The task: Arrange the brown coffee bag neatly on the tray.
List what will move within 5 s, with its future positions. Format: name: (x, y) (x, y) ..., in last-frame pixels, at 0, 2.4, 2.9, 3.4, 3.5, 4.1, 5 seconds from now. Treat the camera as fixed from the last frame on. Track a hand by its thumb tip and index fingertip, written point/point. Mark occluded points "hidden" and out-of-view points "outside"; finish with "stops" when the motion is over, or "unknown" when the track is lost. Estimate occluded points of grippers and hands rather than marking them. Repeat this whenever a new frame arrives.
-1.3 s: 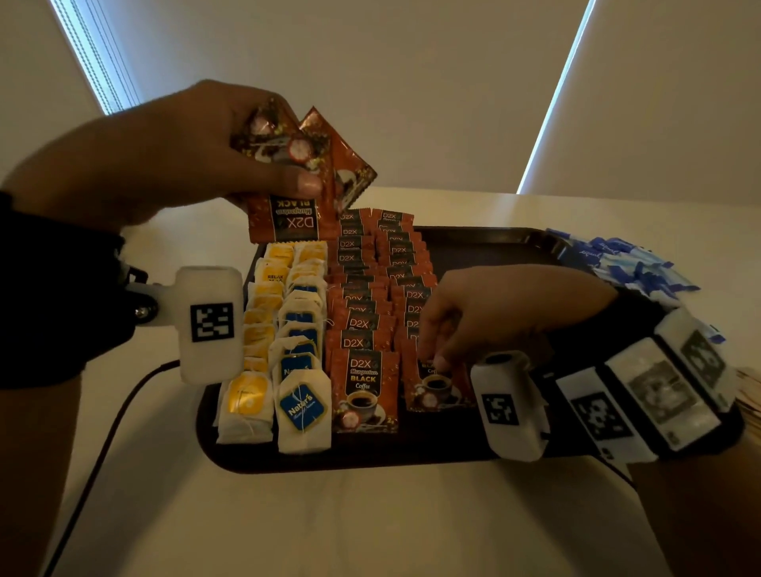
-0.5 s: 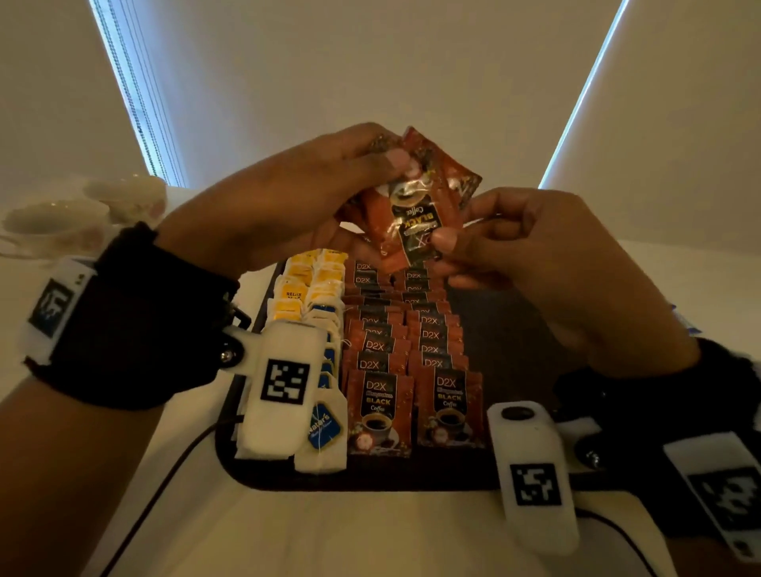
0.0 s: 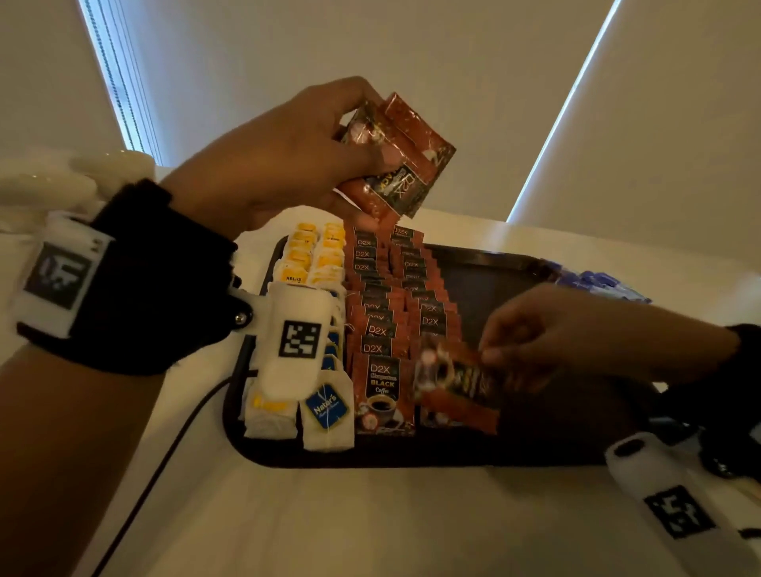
brown coffee bag: (458, 383) hidden hidden hidden (450, 377) (449, 354) (449, 354)
brown coffee bag: (380, 173) hidden hidden hidden (391, 207) (418, 235) (475, 375)
brown coffee bag: (421, 143) hidden hidden hidden (431, 182) (450, 200) (417, 220)

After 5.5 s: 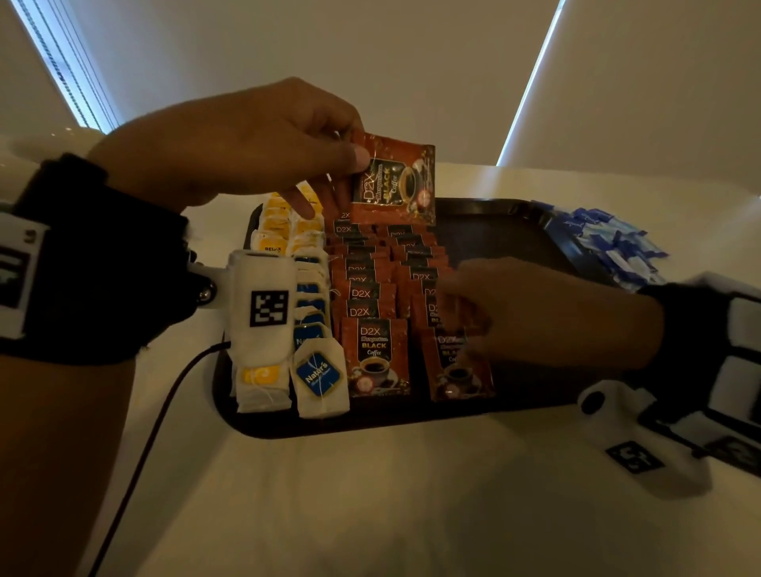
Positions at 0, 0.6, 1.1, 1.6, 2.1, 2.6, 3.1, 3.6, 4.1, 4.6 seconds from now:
brown coffee bag: (458, 363) (443, 340) (438, 338) (425, 311) stops
brown coffee bag: (392, 180) (394, 199) (385, 198) (392, 258) (400, 273) (454, 355) (429, 351) stops
left hand: (369, 150)/(373, 177) (372, 167)/(372, 190) (361, 168)/(361, 188) (385, 224)/(376, 241) (399, 249)/(395, 245) (385, 251)/(398, 240) (355, 173)/(361, 189) (331, 172)/(346, 183) stops
right hand: (444, 352)/(440, 319) (424, 359)/(420, 319) (429, 338)/(472, 334) (430, 272)/(437, 272) (417, 268)/(411, 256) (471, 354)/(468, 316) (430, 370)/(456, 352) (425, 268)/(459, 247) (435, 206)/(425, 235) (433, 226)/(414, 253)

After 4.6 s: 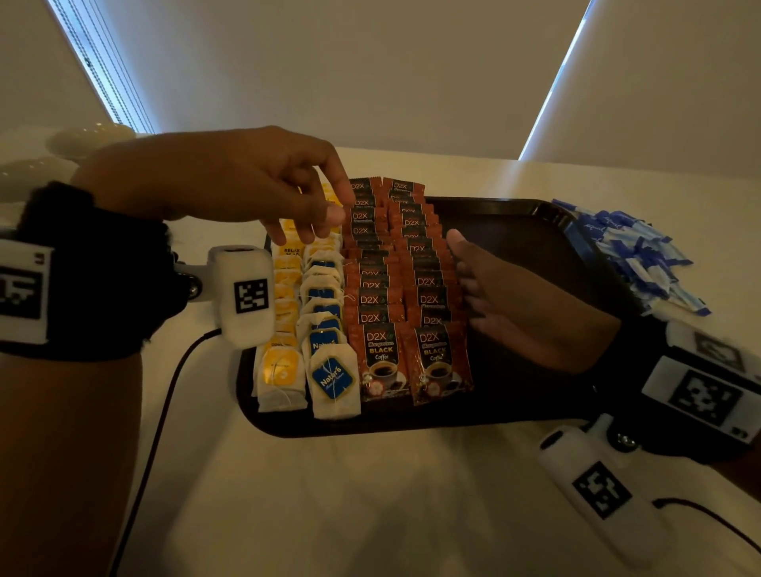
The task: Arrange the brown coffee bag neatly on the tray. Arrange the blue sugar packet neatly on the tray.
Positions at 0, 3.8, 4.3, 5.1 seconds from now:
bunch of blue sugar packets: hidden hidden (473, 159) (525, 131)
pair of blue sugar packets: hidden hidden (440, 131) (369, 76)

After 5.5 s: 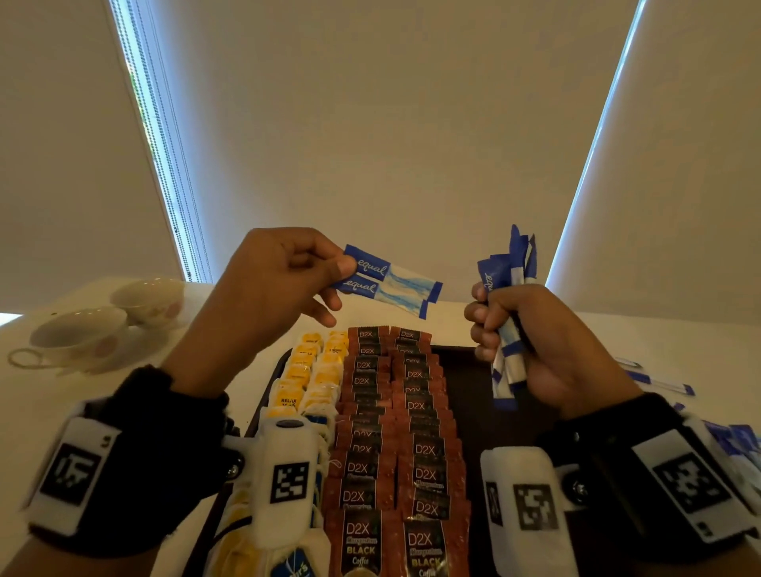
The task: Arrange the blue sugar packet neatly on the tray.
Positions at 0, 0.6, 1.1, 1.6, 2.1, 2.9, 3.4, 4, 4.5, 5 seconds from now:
bunch of blue sugar packets: (508, 309) (499, 309) (498, 310) (506, 292) (566, 295) (510, 338) (511, 332) (505, 308) (458, 324) (491, 331)
pair of blue sugar packets: (389, 282) (399, 284) (400, 294) (403, 293) (476, 299) (464, 362) stops
left hand: (349, 255)/(352, 265) (360, 264)/(362, 273) (376, 276)/(376, 272) (379, 286)/(382, 291) (381, 267)/(379, 247) (316, 217)/(326, 200) (330, 226)/(334, 209) (339, 231)/(345, 225) (420, 307)/(414, 315) (372, 284)/(359, 280)
right hand: (483, 325)/(482, 297) (442, 287)/(441, 295) (435, 289)/(443, 301) (451, 280)/(460, 282) (509, 293)/(522, 301) (484, 364)/(508, 365) (484, 365)/(509, 356) (453, 309)/(460, 318) (419, 309)/(396, 338) (470, 258)/(428, 325)

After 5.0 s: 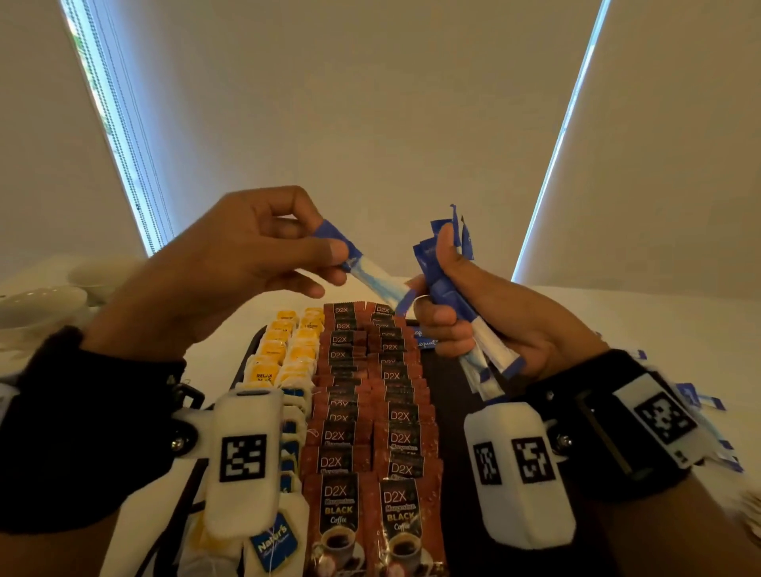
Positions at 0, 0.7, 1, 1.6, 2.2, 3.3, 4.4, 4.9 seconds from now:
bunch of blue sugar packets: (460, 297) (442, 284) (460, 280) (519, 252) (519, 246) (457, 289) (549, 298) (497, 326)
blue sugar packet: (366, 269) (408, 333) (417, 326) (478, 282) (479, 255) (426, 325) (472, 314) (445, 351)
blue sugar packet: (485, 337) (380, 526) (380, 526) (389, 533) (443, 326) (420, 354) (473, 330) (447, 362)
left hand: (343, 252)/(330, 249) (393, 301)/(388, 295) (393, 321)/(384, 309) (399, 476)/(398, 457) (376, 298)/(378, 291) (399, 315)/(399, 301) (344, 197)/(344, 181) (320, 176)/(322, 165)
right hand: (441, 227)/(400, 294) (390, 259)/(406, 315) (403, 323)/(432, 329) (457, 271)/(455, 285) (455, 243)/(457, 260) (409, 326)/(423, 325) (500, 315)/(520, 318) (469, 356)/(482, 359)

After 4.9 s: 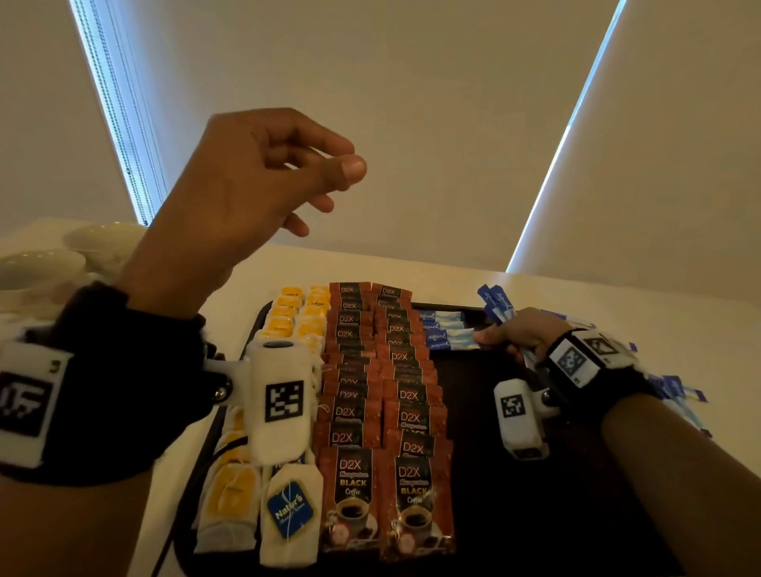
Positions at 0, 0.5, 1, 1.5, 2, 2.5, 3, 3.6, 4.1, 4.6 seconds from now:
bunch of blue sugar packets: (502, 313) (518, 280) (472, 265) (504, 253) (488, 231) (499, 232) (489, 236) (473, 240) (487, 242) (499, 239)
pair of blue sugar packets: hidden hidden (418, 316) (403, 249) (397, 260) (399, 270) (409, 287) (391, 231) (402, 241) (403, 220)
blue sugar packet: hidden hidden hidden (410, 213) (410, 216) (395, 225) (380, 192) (358, 193) (367, 188) (352, 176)
left hand: (364, 149)/(359, 138) (385, 203)/(376, 210) (444, 309)/(437, 312) (393, 245)/(397, 271) (414, 237)/(419, 277) (416, 238)/(418, 264) (385, 200)/(413, 224) (403, 203)/(413, 225) (397, 196)/(404, 223) (384, 184)/(394, 202)
right hand: (472, 340)/(484, 344) (473, 267)/(472, 289) (467, 208)/(442, 234) (486, 217)/(467, 239) (439, 226)/(434, 226) (445, 242)/(446, 237) (441, 251)/(448, 254) (422, 255)/(416, 260) (433, 248)/(434, 252) (444, 234)/(444, 245)

